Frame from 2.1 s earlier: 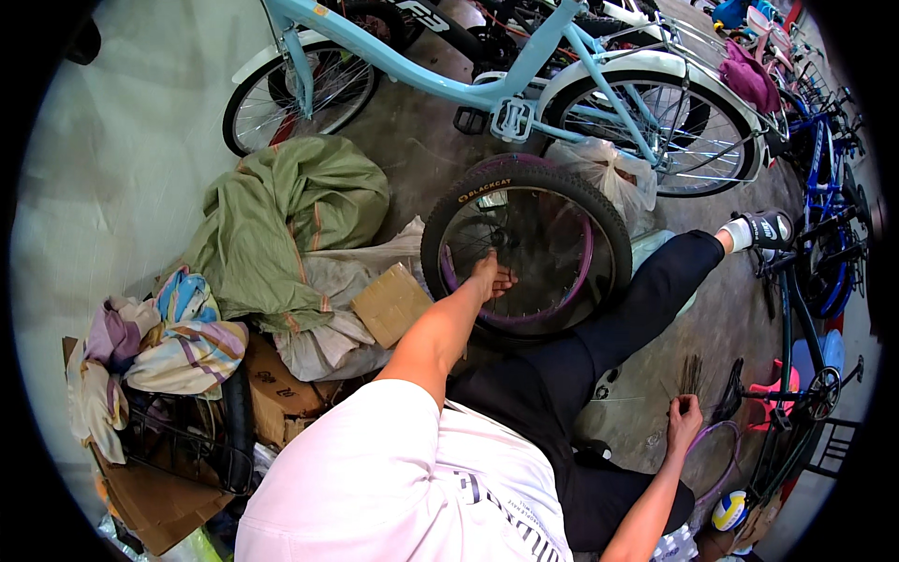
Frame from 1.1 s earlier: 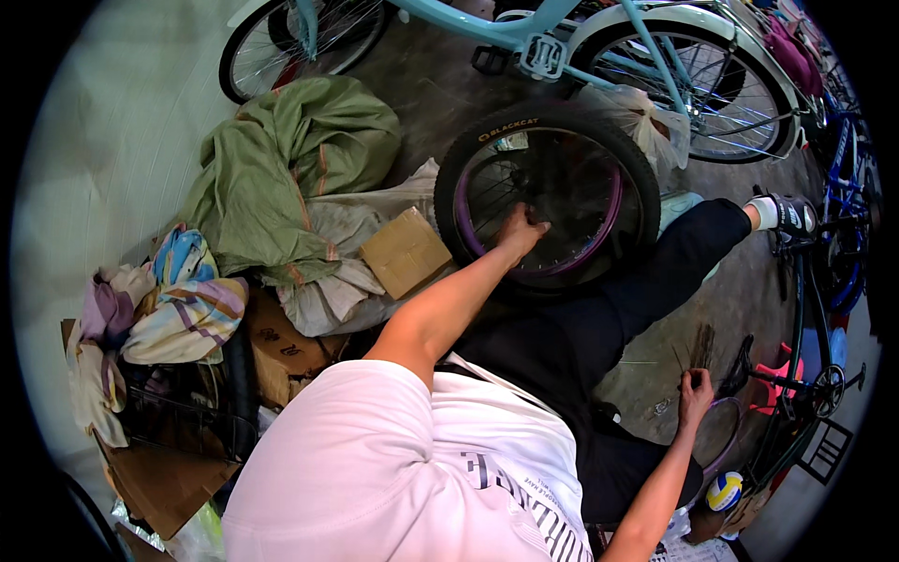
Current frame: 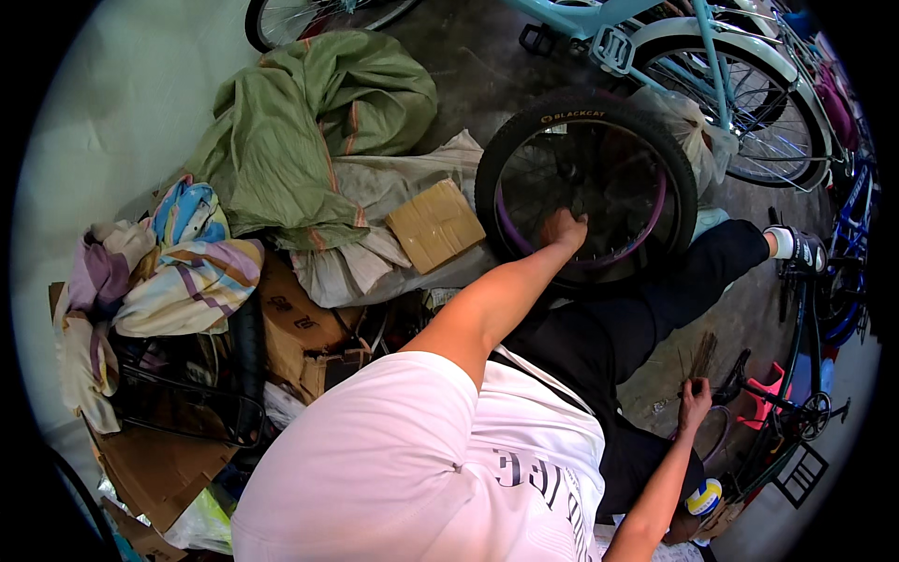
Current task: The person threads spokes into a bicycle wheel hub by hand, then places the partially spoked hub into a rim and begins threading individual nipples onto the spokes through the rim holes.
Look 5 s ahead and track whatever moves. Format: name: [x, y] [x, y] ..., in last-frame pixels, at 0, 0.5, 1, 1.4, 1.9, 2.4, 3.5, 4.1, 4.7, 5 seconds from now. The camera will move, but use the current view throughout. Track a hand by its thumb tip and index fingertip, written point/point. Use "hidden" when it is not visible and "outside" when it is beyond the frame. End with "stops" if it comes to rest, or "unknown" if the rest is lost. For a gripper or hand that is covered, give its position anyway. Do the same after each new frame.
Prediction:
bicycle wheel with black tire: [586, 190] [592, 197] [598, 199] [598, 198] [596, 193] [586, 200] [599, 201] [574, 161] [506, 56] [495, 47]
left hand: [584, 217]/[570, 221] [587, 216]/[575, 221] [565, 184]/[580, 211] [570, 180]/[580, 211] [577, 183]/[580, 211] [578, 186]/[570, 212] [657, 192]/[684, 191] [589, 95]/[636, 71] outside outside
right hand: [689, 380]/[691, 382] [688, 382]/[690, 384] [700, 370]/[699, 372] [700, 366]/[700, 368] [697, 370]/[696, 374] [719, 375]/[715, 377] [723, 353]/[721, 355] [727, 353]/[726, 356] [719, 346]/[718, 348] [716, 349]/[714, 352]

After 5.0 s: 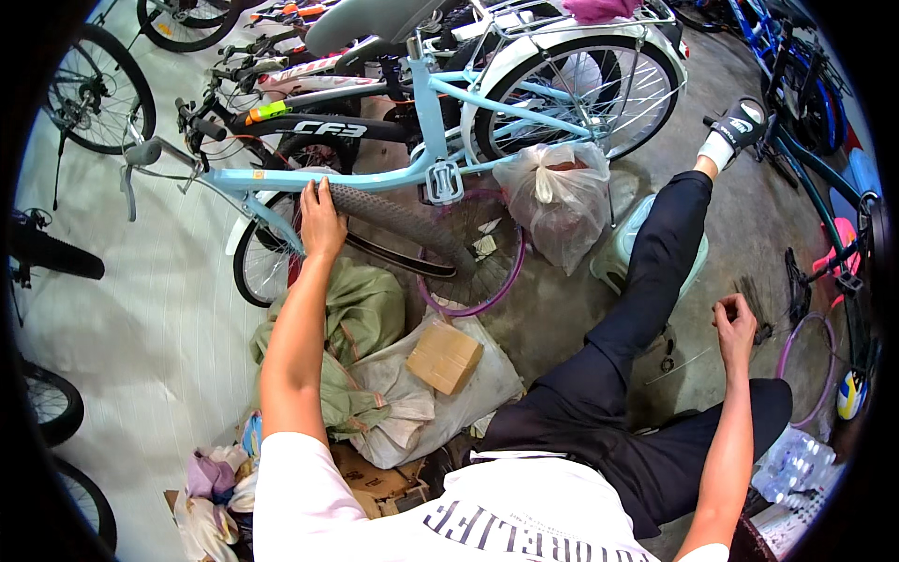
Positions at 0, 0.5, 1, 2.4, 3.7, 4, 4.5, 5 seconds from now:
bicycle wheel with black tire: [391, 232] [372, 235] stops
clear plastic water bottle: hidden hidden hidden [760, 442] [760, 442] [760, 442] [769, 447] [731, 497]
left hand: [336, 214]/[323, 177] [387, 220]/[364, 188] [707, 277]/[732, 248] [723, 347]/[717, 339] [678, 339]/[676, 338] [677, 345]/[674, 345] [669, 355]/[666, 356] [659, 360]/[655, 359]
right hand: [720, 302]/[722, 305] [727, 301]/[724, 303] [818, 343]/[815, 342] [727, 419]/[728, 419] [701, 444]/[706, 446] [717, 456]/[722, 463] [735, 461]/[748, 470] [680, 512]/[687, 525]

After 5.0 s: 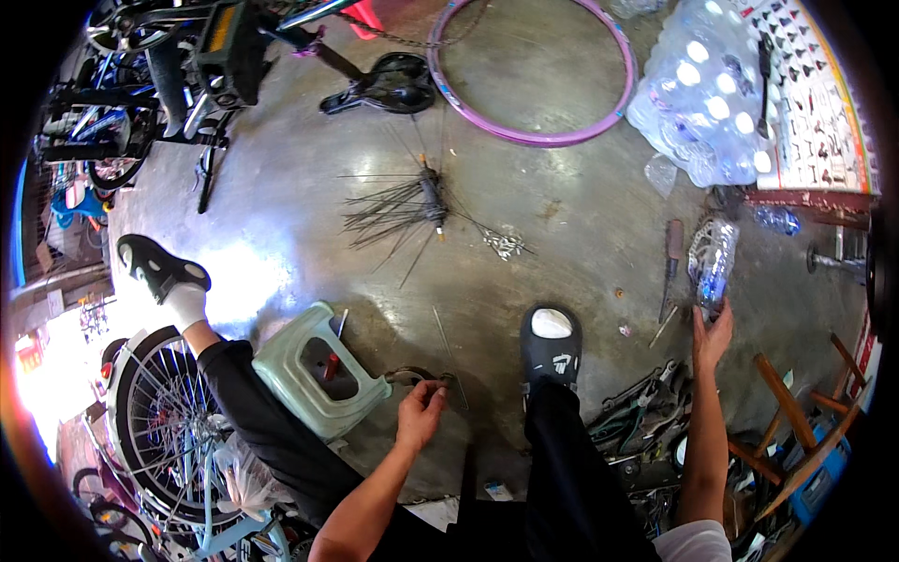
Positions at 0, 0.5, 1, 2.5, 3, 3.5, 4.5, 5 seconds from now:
wheel hub with loose spokes: [431, 195] [431, 195] [431, 195] [355, 296] [362, 298] [377, 264] [368, 297] [366, 291]
clear plastic water bottle: [715, 267] [673, 300] [673, 300] [673, 300] [673, 300] hidden hidden hidden
left hand: [441, 391]/[443, 387] [452, 416]/[451, 403] [441, 380]/[437, 368] [323, 301]/[327, 291] [348, 316]/[354, 307] [345, 301]/[354, 294] [316, 342]/[333, 332] [315, 328]/[334, 325]
right hand: [701, 309]/[725, 296] [651, 288]/[668, 261] [487, 228]/[493, 216] [384, 330]/[381, 316] [394, 332]/[380, 313] [359, 384]/[345, 353] [366, 348]/[372, 330] [363, 351]/[381, 323]

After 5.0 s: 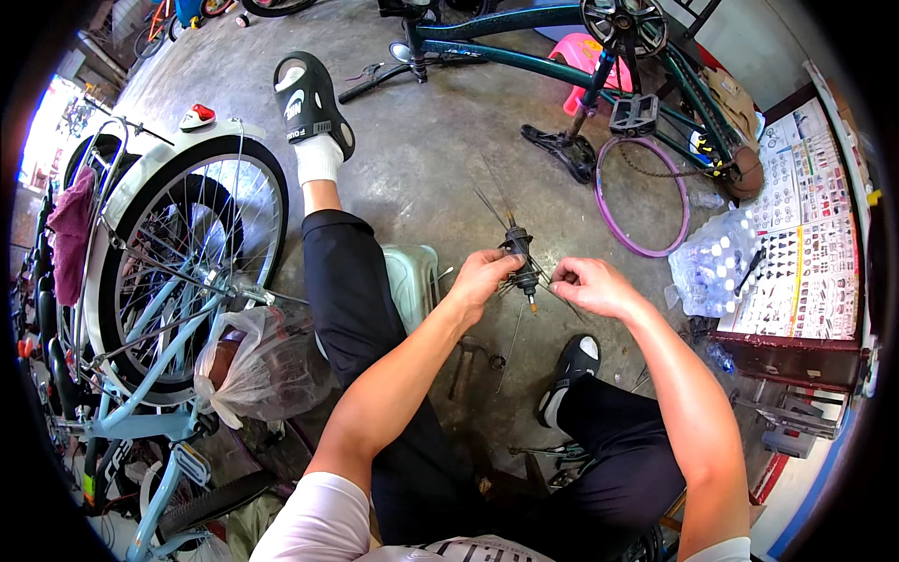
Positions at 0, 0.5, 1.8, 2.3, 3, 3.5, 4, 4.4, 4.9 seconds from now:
wheel hub with loose spokes: [521, 260] [512, 249] [530, 270] stops
left hand: [521, 256]/[523, 264] [512, 247]/[514, 257] [530, 268]/[528, 275] [533, 273]/[529, 280] [535, 277]/[529, 283] [533, 271]/[531, 279] stops
right hand: [554, 287]/[560, 279] [552, 317]/[562, 292] [543, 259]/[550, 253] [541, 266]/[548, 261] [535, 256]/[534, 243] [564, 235]/[568, 238] [548, 265]/[555, 254] [554, 272]/[549, 266] [559, 265]/[553, 264]

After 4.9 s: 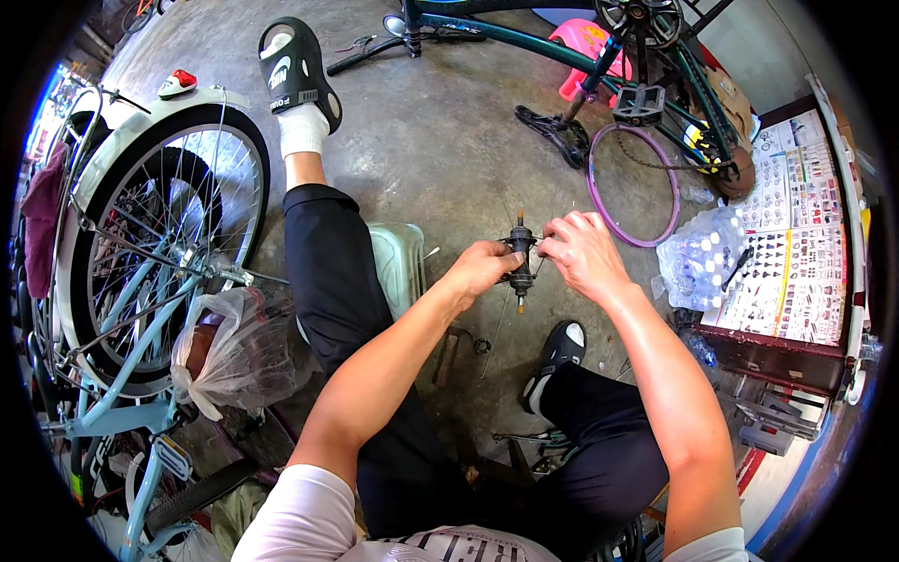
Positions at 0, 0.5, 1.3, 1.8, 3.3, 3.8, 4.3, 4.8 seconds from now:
wheel hub with loose spokes: [520, 260] [514, 253] [504, 235] [509, 238] [473, 237] [475, 242] [472, 242] [474, 254]
left hand: [521, 256]/[518, 265] [517, 252]/[507, 264] [506, 229]/[505, 241] [511, 234]/[508, 248] [471, 229]/[472, 241] [474, 237]/[476, 244] [469, 233]/[469, 241] [473, 239]/[473, 247]
right hand: [553, 251]/[547, 249] [553, 247]/[561, 243] [604, 224]/[600, 235] [587, 235]/[585, 229] [596, 295]/[599, 291] [620, 252]/[624, 246] [630, 355]/[632, 352] [617, 373]/[618, 371]

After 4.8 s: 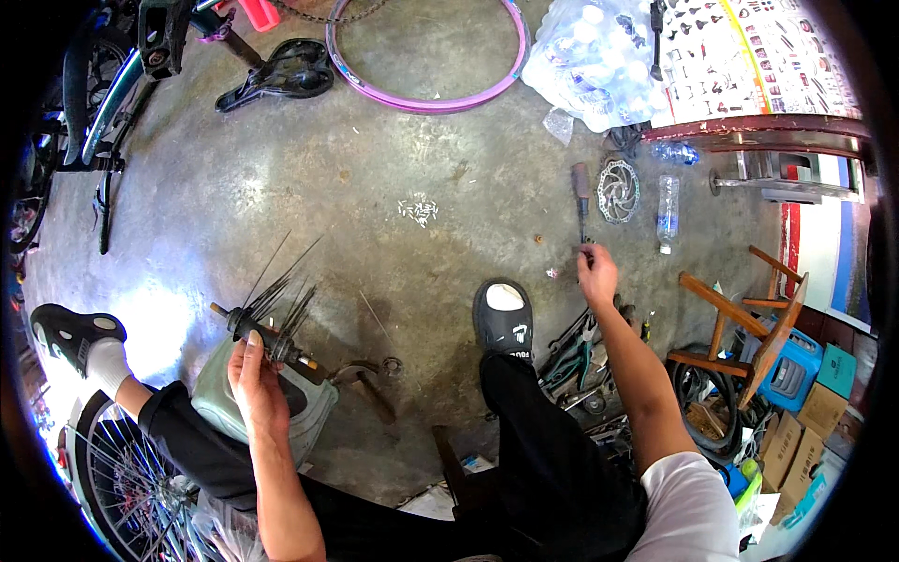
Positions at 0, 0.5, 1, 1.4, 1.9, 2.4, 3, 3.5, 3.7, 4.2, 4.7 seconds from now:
purple bicycle rim: [428, 34] [428, 34] [425, 36] [423, 34] [423, 32] [411, 38] [406, 171] [410, 184] [410, 187] [410, 196] [402, 203]
left hand: [250, 335]/[263, 333] [268, 336]/[284, 336] [272, 336]/[288, 334] [274, 337]/[289, 335] [274, 336]/[290, 334] [274, 334]/[291, 332] [276, 331]/[293, 333] [244, 330]/[258, 338] [246, 331]/[260, 338] [250, 330]/[264, 335] [254, 327]/[266, 345]
right hand: [583, 256]/[585, 251] [462, 125]/[459, 103] [452, 112]/[445, 102] [446, 110]/[444, 103] [451, 106]/[443, 94] [449, 106]/[444, 93] [469, 280]/[461, 263] [442, 297]/[436, 282] [441, 296]/[436, 282] [444, 303]/[438, 292] [433, 312]/[427, 295]

